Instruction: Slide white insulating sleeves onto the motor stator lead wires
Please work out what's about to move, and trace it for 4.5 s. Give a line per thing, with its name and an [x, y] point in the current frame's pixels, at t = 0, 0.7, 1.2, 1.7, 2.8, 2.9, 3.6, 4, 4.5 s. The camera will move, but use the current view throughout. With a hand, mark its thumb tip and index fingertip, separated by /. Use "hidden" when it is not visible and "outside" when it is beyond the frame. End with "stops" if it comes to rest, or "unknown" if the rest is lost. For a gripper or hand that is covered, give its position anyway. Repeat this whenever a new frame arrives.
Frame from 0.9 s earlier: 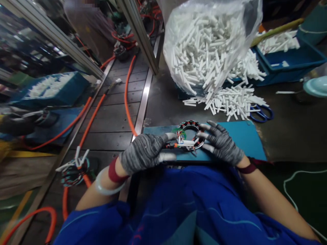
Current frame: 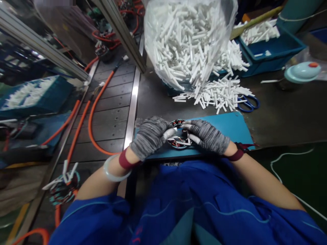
motor stator with orange cable: [178, 134] [181, 135] [184, 138] [183, 139] [185, 139] [184, 139] [173, 133] stops
left hand: [176, 129]/[171, 129] [177, 127]/[180, 125] [182, 132]/[184, 131] [177, 135]/[180, 136] [176, 158]/[182, 132] [174, 154]/[178, 136] [165, 147]/[168, 138] [175, 143]/[178, 135] [178, 147]/[177, 137]
right hand: [187, 135]/[179, 127] [184, 133]/[186, 127] [195, 126]/[203, 142] [182, 140]/[182, 136] [197, 151]/[197, 143] [194, 147]/[195, 143] [182, 138]/[182, 136] [196, 133]/[195, 133] [185, 148]/[189, 152]

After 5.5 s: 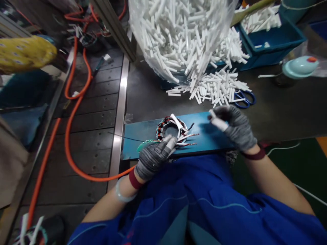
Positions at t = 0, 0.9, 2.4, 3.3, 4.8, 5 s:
white insulating sleeve: [213, 114] [189, 136] [191, 129] stops
right hand: [212, 118]/[212, 112] [194, 132]/[193, 134] [192, 146]/[187, 142] [190, 141]/[188, 139] [202, 138]/[198, 132] [202, 139]/[197, 136]

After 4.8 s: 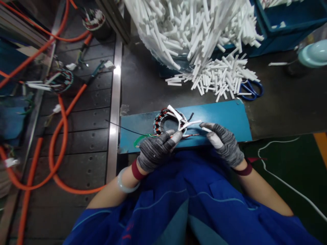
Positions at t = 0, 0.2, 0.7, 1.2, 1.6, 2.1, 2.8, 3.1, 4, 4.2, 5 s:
motor stator with orange cable: [169, 124] [169, 124] [169, 125] [169, 125] [172, 125] [171, 126] [178, 127] [180, 125] [180, 125] [175, 124] [169, 123]
white insulating sleeve: [193, 122] [193, 123] [193, 123] [193, 123] [194, 123] [194, 123] [188, 121] [187, 120] [188, 119] [191, 120] [192, 119]
white insulating sleeve: [206, 129] [207, 132] [187, 137] [186, 140] [192, 135] [209, 130] [208, 131] [207, 131] [207, 132] [206, 131] [204, 125]
left hand: [174, 140]/[179, 133] [175, 140]/[180, 133] [176, 140]/[180, 132] [173, 139]/[177, 133] [177, 141]/[174, 130] [178, 140]/[174, 132] [170, 124]/[169, 123] [171, 125]/[169, 123] [175, 127]/[173, 125] [182, 135]/[184, 128] [176, 138]/[179, 132]
right hand: [205, 133]/[200, 126] [205, 133]/[199, 130] [197, 139]/[191, 135] [187, 131]/[183, 149] [211, 129]/[205, 125] [213, 130]/[208, 131] [211, 130]/[207, 131] [211, 131]/[207, 132] [210, 131]/[206, 132] [209, 132]/[206, 129] [206, 127]/[205, 121]

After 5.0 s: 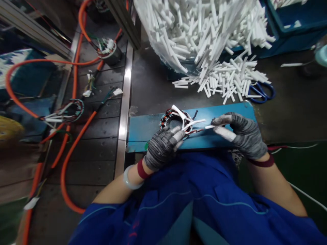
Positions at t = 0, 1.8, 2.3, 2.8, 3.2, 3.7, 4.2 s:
motor stator with orange cable: [175, 124] hidden outside stops
motor stator with orange cable: [73, 111] [73, 111] [103, 116] [140, 123] [175, 129] [181, 137] [189, 133]
right hand: [213, 129]/[211, 123] [212, 136]/[210, 131] [209, 134]/[204, 130] [210, 132]/[206, 128] [184, 143]/[180, 137] [201, 127]/[197, 118] [205, 124]/[201, 114]

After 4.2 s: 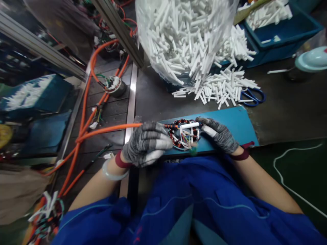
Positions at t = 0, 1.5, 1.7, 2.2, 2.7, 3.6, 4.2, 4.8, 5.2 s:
motor stator with orange cable: [184, 134] [182, 140] [183, 140] [183, 140] [178, 134] stops
left hand: [163, 148]/[173, 144] [182, 141]/[181, 140] [189, 139]/[181, 137] [191, 155]/[187, 134] [179, 146]/[181, 135] [176, 151]/[178, 144] [179, 150]/[180, 143] [177, 150]/[180, 147] [179, 149]/[183, 146]
right hand: [202, 127]/[198, 119] [187, 137]/[181, 134] [191, 135]/[186, 132] [200, 140]/[199, 132] [198, 130]/[196, 125] [197, 143]/[193, 138] [209, 122]/[206, 117] [188, 136]/[187, 131] [200, 137]/[195, 134]

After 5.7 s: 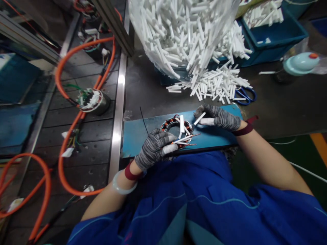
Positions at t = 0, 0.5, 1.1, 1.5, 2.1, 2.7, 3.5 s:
motor stator with orange cable: [176, 132] [176, 133] [178, 133] [177, 134] [174, 127] [172, 128] [118, 153]
white insulating sleeve: [200, 118] [206, 132] [190, 137] [194, 137] [191, 120] [191, 122] [127, 138]
white insulating sleeve: hidden hidden hidden hidden [204, 131] [185, 138] [133, 149]
left hand: [175, 147]/[178, 145] [176, 147]/[177, 142] [176, 143]/[179, 138] [183, 152]/[177, 139] [180, 142]/[178, 130] [176, 140]/[179, 133] [126, 165]/[119, 152]
right hand: [199, 123]/[195, 118] [204, 136]/[200, 132] [196, 137]/[192, 132] [205, 115]/[203, 112] [200, 135]/[198, 131] [191, 135]/[185, 145] [208, 127]/[203, 135]

